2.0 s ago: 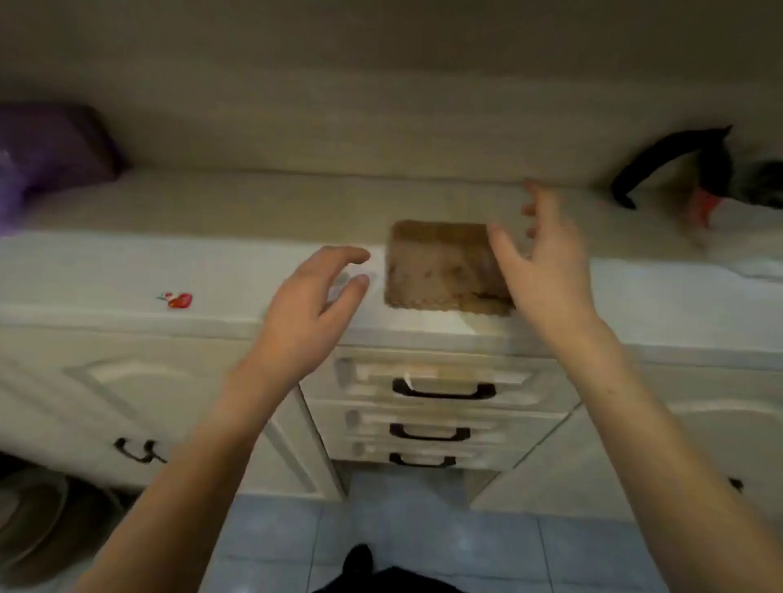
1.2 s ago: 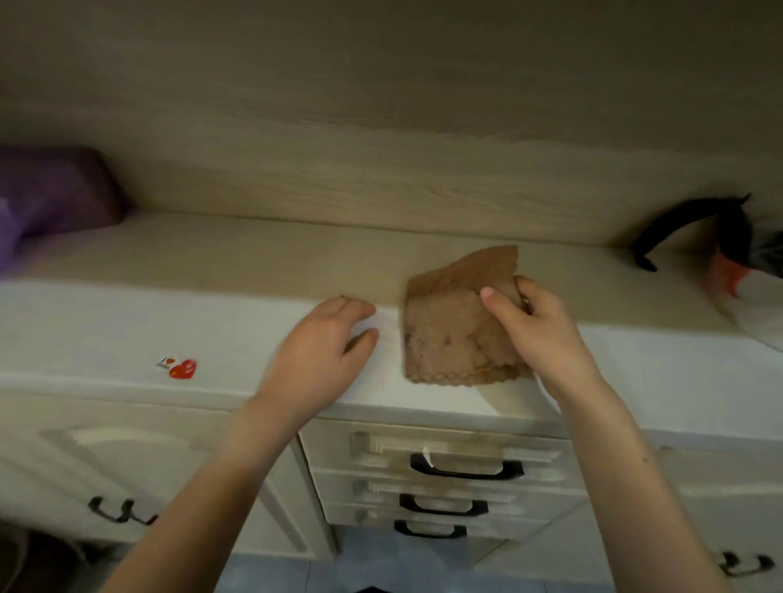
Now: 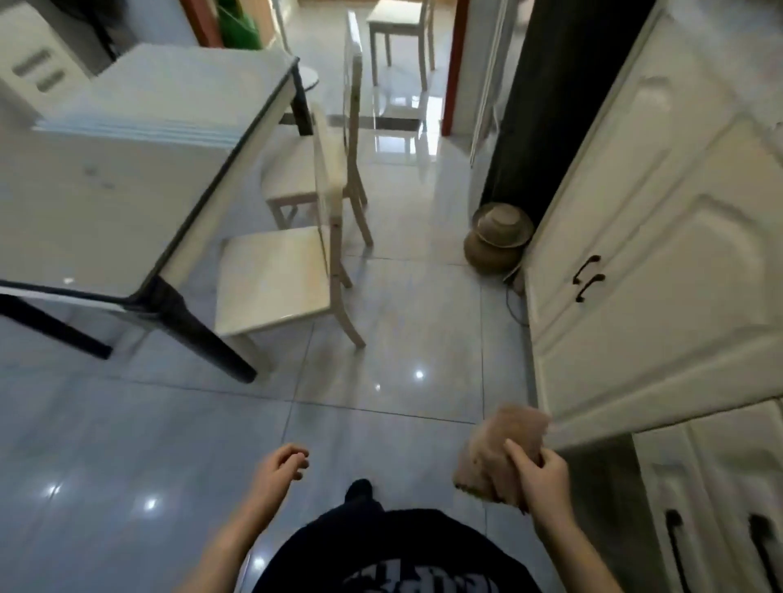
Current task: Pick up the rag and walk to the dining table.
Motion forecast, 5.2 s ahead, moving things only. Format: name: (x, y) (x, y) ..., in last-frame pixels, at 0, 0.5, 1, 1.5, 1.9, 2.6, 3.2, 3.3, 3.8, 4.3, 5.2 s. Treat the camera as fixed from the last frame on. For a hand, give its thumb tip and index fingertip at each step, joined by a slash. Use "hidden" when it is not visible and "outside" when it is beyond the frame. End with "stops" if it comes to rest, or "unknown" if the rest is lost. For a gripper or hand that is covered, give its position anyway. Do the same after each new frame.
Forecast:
brown rag: (499, 455) (461, 409) (540, 326) (518, 221) (514, 158) (478, 93) (466, 61) (468, 53) (452, 19) (399, 3) outside
left hand: (298, 461)/(309, 464) (267, 416)/(273, 419) (360, 313)/(366, 315) (375, 254)/(381, 255) (395, 166)/(399, 168) (381, 113)/(387, 110) (383, 61)/(387, 61) (384, 50)/(388, 49) (380, 26)/(383, 28) (361, 26)/(365, 25) (286, 12)/(288, 9)
right hand: (507, 447)/(506, 448) (465, 395)/(470, 398) (543, 310)/(545, 318) (522, 204)/(523, 209) (515, 141)/(518, 151) (478, 80)/(478, 80) (467, 48)/(468, 53) (468, 39)/(471, 45) (452, 7)/(452, 9) outside outside

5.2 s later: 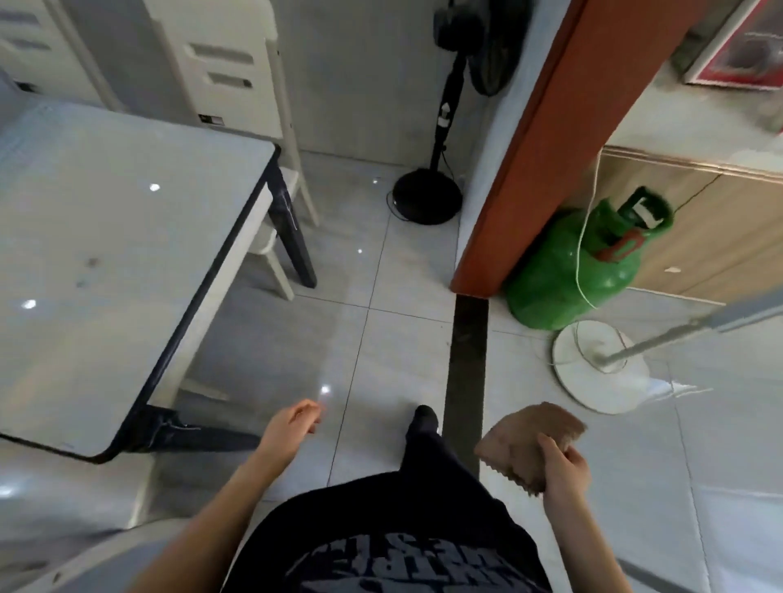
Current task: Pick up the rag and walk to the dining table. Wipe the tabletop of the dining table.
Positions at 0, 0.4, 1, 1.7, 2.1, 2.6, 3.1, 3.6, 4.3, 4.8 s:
brown rag: (526, 445) (473, 292) (308, 173) (214, 164) (190, 164) (45, 143) (89, 141) (64, 267) (150, 182) (126, 160)
left hand: (316, 412)/(324, 419) (313, 377)/(319, 382) (209, 244)/(214, 240) (164, 216)/(152, 221) (168, 225)/(150, 222) (171, 229)/(149, 220) (169, 227)/(146, 219) (173, 230)/(151, 225) (166, 227)/(142, 220) (167, 225)/(146, 218)
right hand: (542, 437)/(540, 444) (474, 281)/(479, 285) (309, 159)/(311, 159) (228, 180)/(218, 171) (191, 185)/(165, 179) (22, 159)/(16, 146) (93, 157)/(72, 156) (81, 279)/(52, 294) (159, 204)/(136, 205) (113, 177)/(100, 173)

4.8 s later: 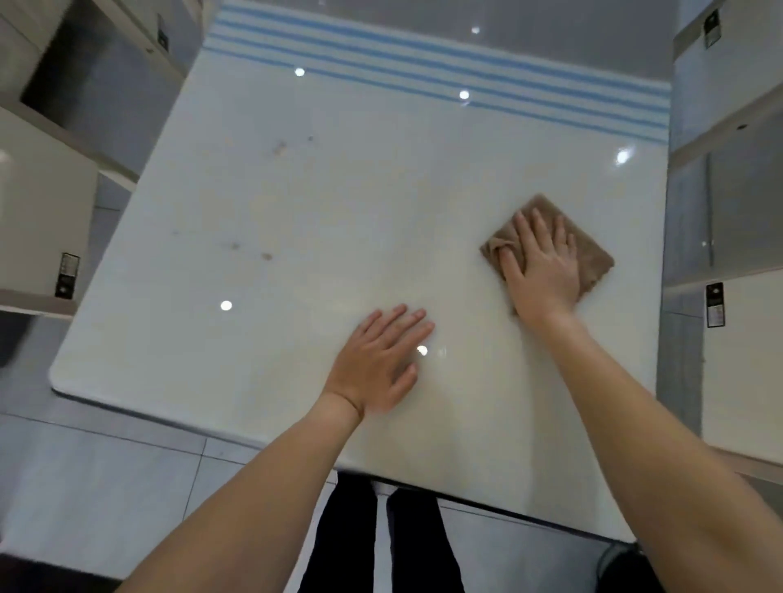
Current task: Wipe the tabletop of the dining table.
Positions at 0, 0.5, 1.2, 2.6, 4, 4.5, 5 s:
brown rag: (547, 257) (364, 355) (267, 213) (169, 160) (364, 258) (591, 340) (495, 452)
left hand: (411, 364)/(427, 324) (247, 347)/(253, 308) (243, 343)/(252, 303) stops
right hand: (505, 250)/(518, 221) (329, 391)/(318, 347) (235, 246)/(227, 216) (121, 180)/(130, 158) (324, 273)/(329, 239) (554, 310)/(584, 295) (455, 451)/(469, 412)

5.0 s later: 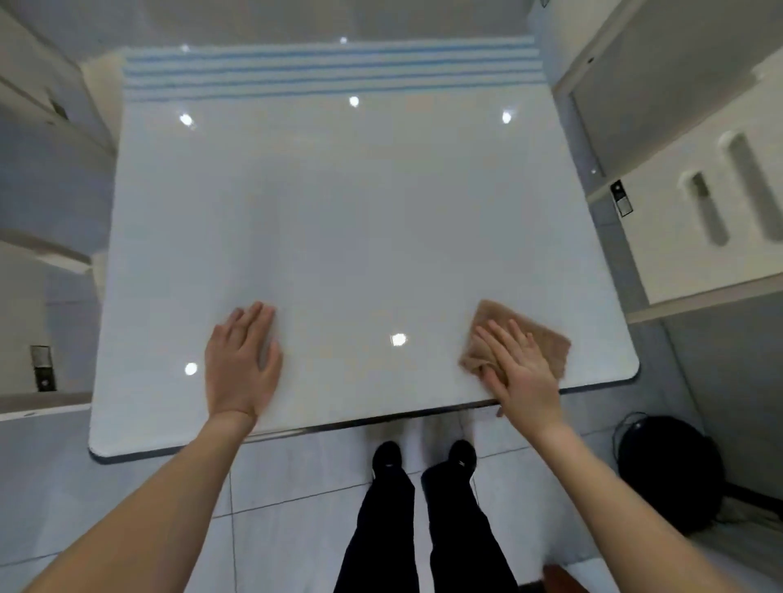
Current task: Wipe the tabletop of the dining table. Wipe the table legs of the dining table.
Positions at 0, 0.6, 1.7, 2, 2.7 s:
brown rag: (515, 348) (556, 389) (592, 427) (573, 387) (540, 386)
left hand: (274, 343)/(267, 312) (294, 367)/(290, 345) (498, 420)/(493, 402) (514, 388)/(512, 362) (541, 370)/(549, 356)
right hand: (485, 361)/(483, 329) (588, 359)/(554, 362) (618, 414)/(591, 404) (598, 385)/(580, 369) (543, 383)/(568, 375)

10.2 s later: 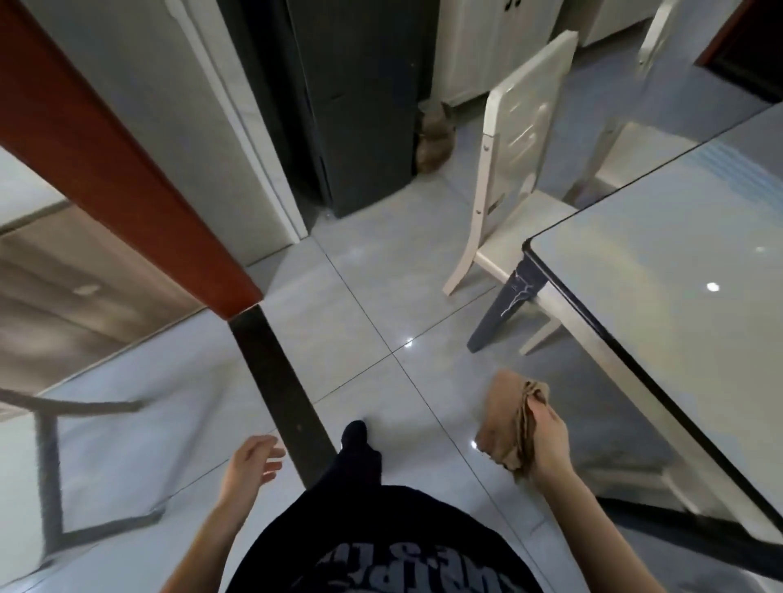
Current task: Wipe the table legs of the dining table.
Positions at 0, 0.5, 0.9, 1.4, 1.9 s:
brown rag: (511, 422) (479, 371) (499, 318) (510, 263) (486, 290)
left hand: (268, 442)/(277, 445) (298, 280)/(303, 285) (393, 233)/(396, 238) (465, 193)/(464, 200) (490, 239)/(491, 246)
right hand: (526, 395)/(511, 404) (502, 362)/(488, 357) (525, 310)/(514, 311) (536, 266)/(528, 264) (501, 302)/(496, 292)

